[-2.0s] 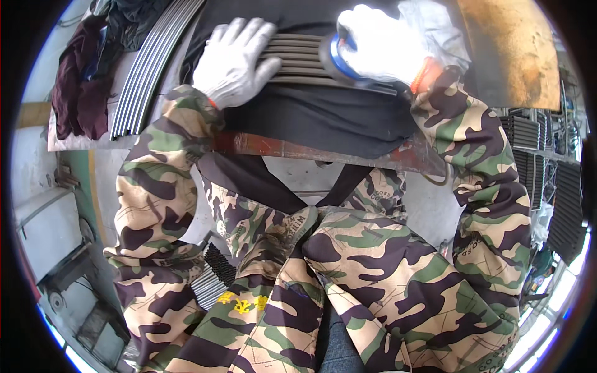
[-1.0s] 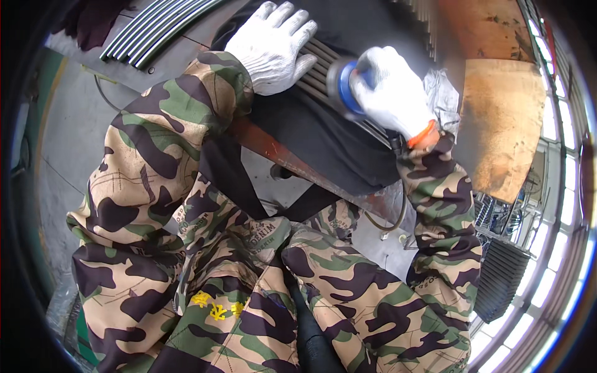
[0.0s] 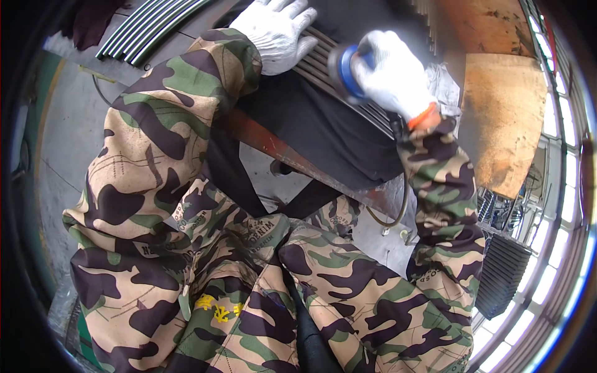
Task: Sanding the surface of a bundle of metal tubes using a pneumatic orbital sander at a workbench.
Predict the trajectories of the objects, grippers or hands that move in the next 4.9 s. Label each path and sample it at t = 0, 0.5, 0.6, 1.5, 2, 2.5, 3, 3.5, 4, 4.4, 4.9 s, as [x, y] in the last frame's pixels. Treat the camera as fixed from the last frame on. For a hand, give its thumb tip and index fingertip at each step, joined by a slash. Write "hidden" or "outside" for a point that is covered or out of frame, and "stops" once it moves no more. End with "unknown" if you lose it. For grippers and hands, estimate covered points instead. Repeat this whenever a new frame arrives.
blue pneumatic orbital sander: [353, 73] [342, 64] [343, 71] [380, 109] [374, 108] [364, 109] [342, 80] [346, 72] [329, 81] [327, 65] [328, 71]
bundle of metal tubes: [325, 63] [316, 59] [316, 61] [334, 78] [329, 83] [319, 85] [309, 80] [313, 82] [304, 67] [301, 74] [297, 65]
left hand: [312, 38]/[311, 6] [308, 35]/[311, 7] [306, 35]/[309, 7] [290, 31]/[299, 6] [278, 47]/[290, 17] [275, 52]/[284, 17] [276, 48]/[284, 14] [288, 48]/[297, 16] [293, 46]/[300, 17] stops
right hand: [355, 59]/[362, 49] [347, 45]/[357, 37] [351, 52]/[363, 47] [390, 100]/[397, 96] [384, 98]/[389, 91] [375, 98]/[377, 86] [351, 68]/[352, 53] [356, 52]/[362, 47] [336, 68]/[339, 51] [329, 47]/[334, 33] [336, 52]/[344, 46]

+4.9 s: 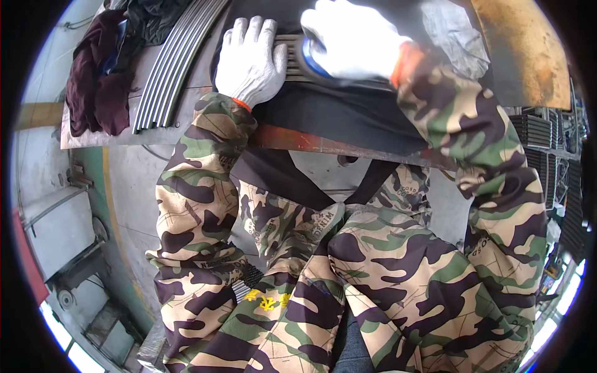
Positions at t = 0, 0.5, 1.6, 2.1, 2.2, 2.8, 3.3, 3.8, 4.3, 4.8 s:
blue pneumatic orbital sander: [319, 58] [318, 64] [337, 55] [343, 55] [333, 58] [322, 48] [317, 56] [324, 57] [322, 52] [338, 49]
bundle of metal tubes: [297, 63] [294, 64] [312, 58] [317, 67] [314, 73] [317, 74] [307, 80] [313, 80] [317, 82] [326, 72]
left hand: [280, 45]/[272, 23] [273, 50]/[269, 25] [282, 44]/[273, 22] [276, 53]/[268, 29] [273, 53]/[265, 30] [274, 50]/[267, 25] [271, 60]/[262, 35] [274, 54]/[265, 30] [271, 60]/[263, 33] [275, 47]/[266, 27]
right hand: [313, 38]/[320, 27] [316, 48]/[322, 37] [334, 34]/[342, 25] [341, 35]/[344, 24] [334, 33]/[337, 23] [322, 28]/[325, 18] [317, 33]/[319, 21] [323, 31]/[326, 22] [323, 31]/[325, 21] [334, 28]/[338, 19]

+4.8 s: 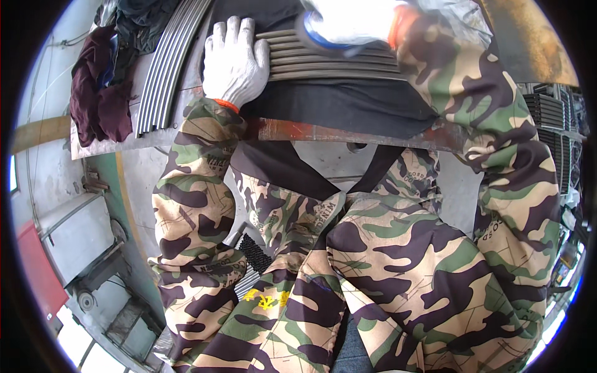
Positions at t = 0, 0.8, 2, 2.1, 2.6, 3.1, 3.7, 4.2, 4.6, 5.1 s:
blue pneumatic orbital sander: [322, 34] [376, 54] [314, 53] [314, 41] [306, 43] [313, 55] [326, 52] [356, 46] [383, 55] [389, 68]
bundle of metal tubes: [315, 60] [326, 55] [293, 54] [298, 53] [294, 55] [291, 57] [302, 59] [322, 59] [335, 59] [322, 58]
left hand: [261, 41]/[249, 23] [253, 42]/[243, 22] [265, 42]/[257, 18] [267, 37]/[259, 13] [266, 39]/[255, 15] [265, 45]/[254, 21] [266, 50]/[255, 29] [267, 45]/[254, 24] [270, 45]/[260, 22] [253, 48]/[241, 24]
right hand: [314, 14]/[319, 4] [378, 31]/[383, 21] [305, 31]/[313, 20] [305, 26]/[314, 15] [299, 23]/[308, 13] [308, 30]/[315, 19] [325, 26]/[332, 16] [354, 29]/[358, 18] [385, 36]/[389, 26] [392, 50]/[397, 40]

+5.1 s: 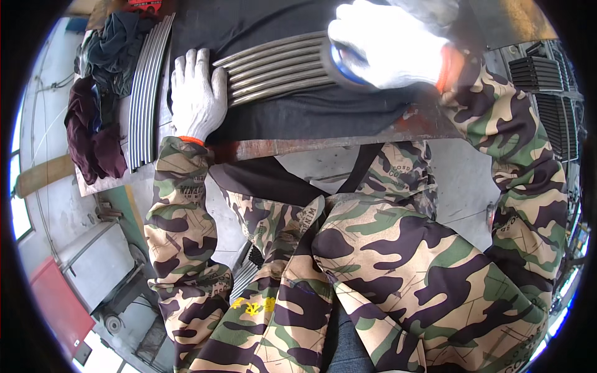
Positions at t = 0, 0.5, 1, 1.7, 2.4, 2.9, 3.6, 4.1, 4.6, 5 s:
blue pneumatic orbital sander: [349, 63] [345, 59] [337, 47] [293, 54] [277, 61] [267, 53] [262, 76] [257, 68] [289, 44] [288, 52]
bundle of metal tubes: [291, 64] [288, 70] [293, 72] [281, 76] [275, 79] [276, 76] [255, 75] [258, 79] [287, 68] [280, 72]
left hand: [222, 68]/[208, 47] [227, 76]/[211, 54] [228, 82]/[210, 60] [239, 75]/[219, 53] [231, 72]/[221, 48] [228, 67]/[218, 44] [225, 62]/[211, 45] [225, 59]/[211, 42] [229, 62]/[216, 43] [227, 68]/[214, 47]
right hand: [348, 45]/[353, 32] [350, 41]/[348, 26] [334, 35]/[329, 22] [281, 41]/[279, 28] [266, 45]/[261, 33] [254, 42]/[258, 28] [251, 57]/[256, 43] [252, 53]/[256, 39] [278, 29]/[282, 17] [277, 28]/[282, 17]

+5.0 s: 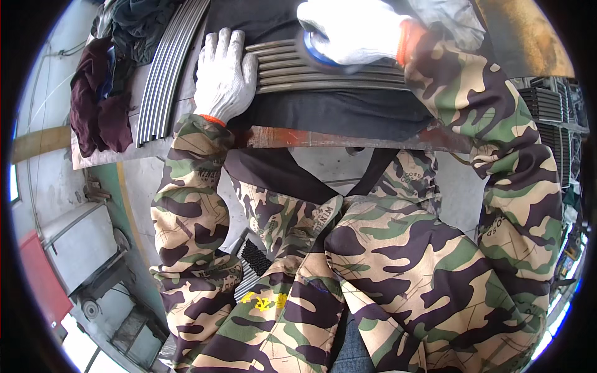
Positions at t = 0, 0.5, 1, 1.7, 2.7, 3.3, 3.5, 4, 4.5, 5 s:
blue pneumatic orbital sander: [323, 50] [302, 57] [350, 42] [389, 53] [397, 60] [393, 73] [392, 59] [373, 54] [445, 56] [488, 85]
bundle of metal tubes: [306, 69] [306, 80] [320, 66] [320, 63] [309, 68] [306, 71] [315, 70] [319, 76] [318, 72] [323, 62]
left hand: [254, 56]/[244, 33] [252, 57]/[242, 35] [251, 54]/[241, 32] [246, 54]/[237, 32] [234, 63]/[227, 41] [238, 66]/[229, 42] [244, 69]/[235, 44] [248, 73]/[235, 47] [249, 67]/[237, 44] [233, 71]/[224, 48]
right hand: [318, 25]/[322, 16] [299, 39]/[300, 29] [346, 29]/[348, 18] [382, 41]/[387, 32] [380, 45]/[380, 35] [394, 69]/[389, 57] [391, 58]/[388, 46] [371, 39]/[367, 28] [459, 49]/[459, 37] [477, 77]/[478, 73]

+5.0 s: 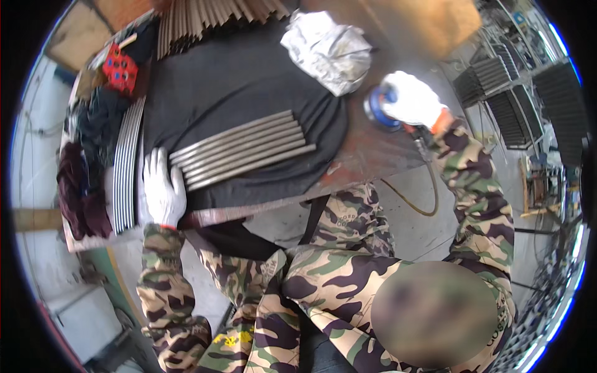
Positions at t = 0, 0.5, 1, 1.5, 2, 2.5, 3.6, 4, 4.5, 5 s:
blue pneumatic orbital sander: [382, 106] [381, 95] [379, 83] stops
bundle of metal tubes: [235, 146] [229, 156] [217, 160] [217, 164] [224, 172] [237, 213] [323, 33] [281, 77] [225, 129] [225, 132]
left hand: [167, 175]/[155, 157] [180, 184]/[156, 162] [187, 197]/[167, 158] [181, 197]/[166, 173] [202, 197]/[190, 182] [200, 236]/[192, 211] [180, 201]/[149, 170] [216, 175]/[191, 153] [168, 177]/[162, 165] [184, 176]/[167, 138]
right hand: [374, 102]/[376, 96] [322, 93]/[329, 76] [256, 172]/[251, 137] [248, 163]/[250, 147] [257, 161]/[257, 155] [284, 195]/[276, 180] [269, 83]/[277, 67] [206, 136]/[211, 115] [177, 171]/[174, 184] [279, 112]/[277, 80]

